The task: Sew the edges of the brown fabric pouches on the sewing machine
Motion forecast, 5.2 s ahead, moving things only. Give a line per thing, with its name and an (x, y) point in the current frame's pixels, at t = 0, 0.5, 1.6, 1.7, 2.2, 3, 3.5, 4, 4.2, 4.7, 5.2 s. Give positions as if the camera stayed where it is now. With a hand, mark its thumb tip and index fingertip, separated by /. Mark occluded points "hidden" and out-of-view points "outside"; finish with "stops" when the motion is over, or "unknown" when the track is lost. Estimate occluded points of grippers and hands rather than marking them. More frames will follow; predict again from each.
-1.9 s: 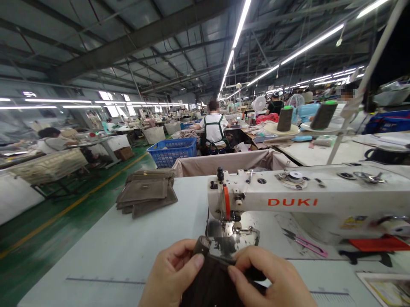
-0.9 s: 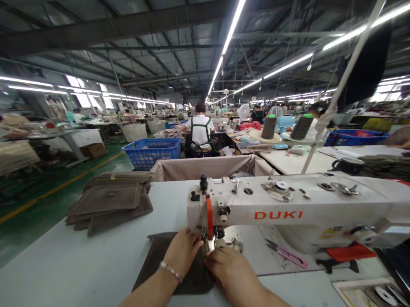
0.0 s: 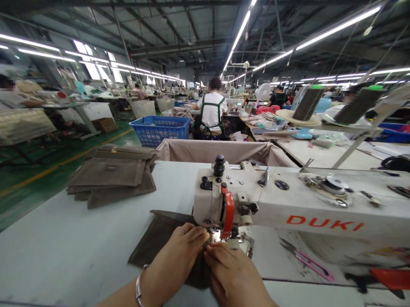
brown fabric pouch: (170, 247) (171, 247) (175, 246) (174, 244) (176, 236) (180, 235) (179, 227) (181, 212) (181, 211) (193, 289) (180, 286)
left hand: (202, 250)/(213, 245) (204, 251)/(213, 244) (197, 267)/(215, 258) (197, 270)/(217, 263) (201, 262)/(216, 256) (205, 270)/(215, 270) (203, 259)/(212, 258) (208, 232)/(211, 238) (208, 227)/(211, 229) (206, 253)/(215, 249) (192, 243)/(201, 231)
right hand: (213, 266)/(201, 256) (213, 269)/(201, 257) (222, 298)/(208, 294) (223, 294)/(207, 290) (221, 285)/(210, 281) (226, 286)/(211, 275) (224, 275)/(209, 258) (223, 266)/(212, 245) (223, 265)/(212, 244) (226, 267)/(212, 246) (225, 267)/(212, 246)

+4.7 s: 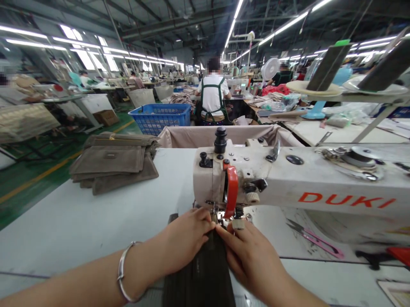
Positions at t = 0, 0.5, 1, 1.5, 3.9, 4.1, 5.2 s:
brown fabric pouch: (197, 266) (185, 263) (179, 251) (191, 265) (190, 244) (189, 239) (191, 199)
left hand: (209, 234)/(218, 230) (195, 225)/(204, 214) (179, 234)/(180, 228) (191, 242)/(210, 231) (205, 303)/outside (205, 293)/(217, 296) (207, 229)/(217, 228)
right hand: (230, 246)/(215, 228) (229, 246)/(215, 228) (227, 252)/(213, 239) (221, 267)/(213, 256) unknown

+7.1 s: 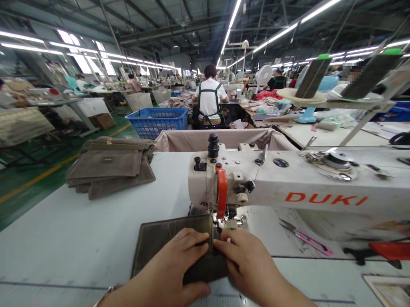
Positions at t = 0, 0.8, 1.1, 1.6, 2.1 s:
brown fabric pouch: (176, 249) (177, 232) (177, 223) (180, 205) (177, 213)
left hand: (204, 284)/(211, 249) (203, 263)/(215, 244) (207, 248)/(216, 231) (199, 231)/(207, 225) (208, 236)/(213, 234)
right hand: (230, 253)/(213, 245) (230, 249)/(212, 232) (230, 246)/(211, 226) (229, 229)/(229, 234) (221, 239)/(214, 240)

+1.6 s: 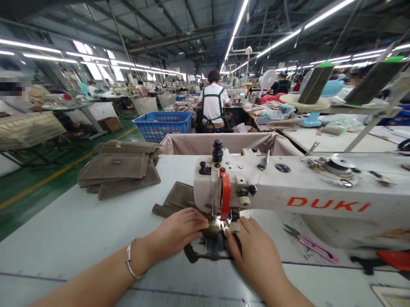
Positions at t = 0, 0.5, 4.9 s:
brown fabric pouch: (184, 207) (181, 215) (117, 163)
left hand: (202, 233)/(210, 228) (211, 238)/(216, 237) (178, 257)/(183, 233)
right hand: (232, 232)/(232, 238) (224, 242)/(217, 243) (223, 274)/(214, 260)

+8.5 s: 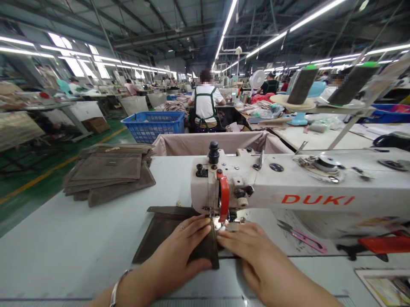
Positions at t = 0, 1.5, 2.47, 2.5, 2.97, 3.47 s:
brown fabric pouch: (176, 239) (176, 225) (179, 224) (180, 223) (179, 208) (181, 203)
left hand: (206, 258)/(213, 230) (205, 243)/(219, 236) (208, 253)/(216, 251) (208, 251)/(216, 250) (208, 230)/(213, 230) (205, 219)/(209, 222)
right hand: (244, 259)/(218, 246) (222, 268)/(209, 261) (227, 262)/(211, 253) (227, 261)/(211, 252) (224, 247)/(212, 232) (224, 247)/(213, 231)

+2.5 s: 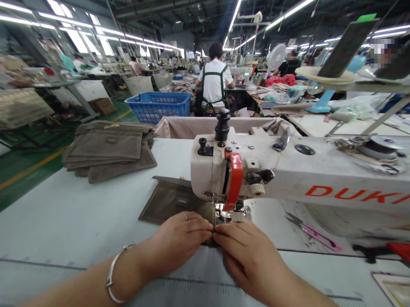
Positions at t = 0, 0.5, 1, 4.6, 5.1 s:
brown fabric pouch: (179, 207) (179, 192) (182, 187) (189, 251) (188, 255)
left hand: (207, 238)/(216, 238) (208, 217)/(214, 217) (206, 205)/(211, 208) outside outside
right hand: (227, 250)/(211, 239) (225, 235)/(213, 219) (225, 235)/(214, 218) outside outside

